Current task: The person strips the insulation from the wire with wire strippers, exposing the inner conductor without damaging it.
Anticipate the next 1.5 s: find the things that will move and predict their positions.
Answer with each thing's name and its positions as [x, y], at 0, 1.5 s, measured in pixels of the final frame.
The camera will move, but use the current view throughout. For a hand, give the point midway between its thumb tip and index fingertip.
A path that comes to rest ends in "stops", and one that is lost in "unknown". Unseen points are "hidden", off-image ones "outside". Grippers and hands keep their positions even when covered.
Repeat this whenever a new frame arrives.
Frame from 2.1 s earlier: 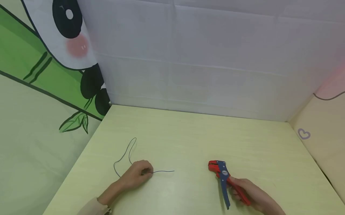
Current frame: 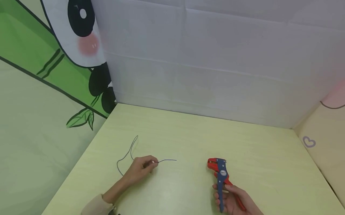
red and blue wire stripper: [223, 177] [209, 168]
left hand: [154, 164] [162, 158]
right hand: [214, 183] [200, 178]

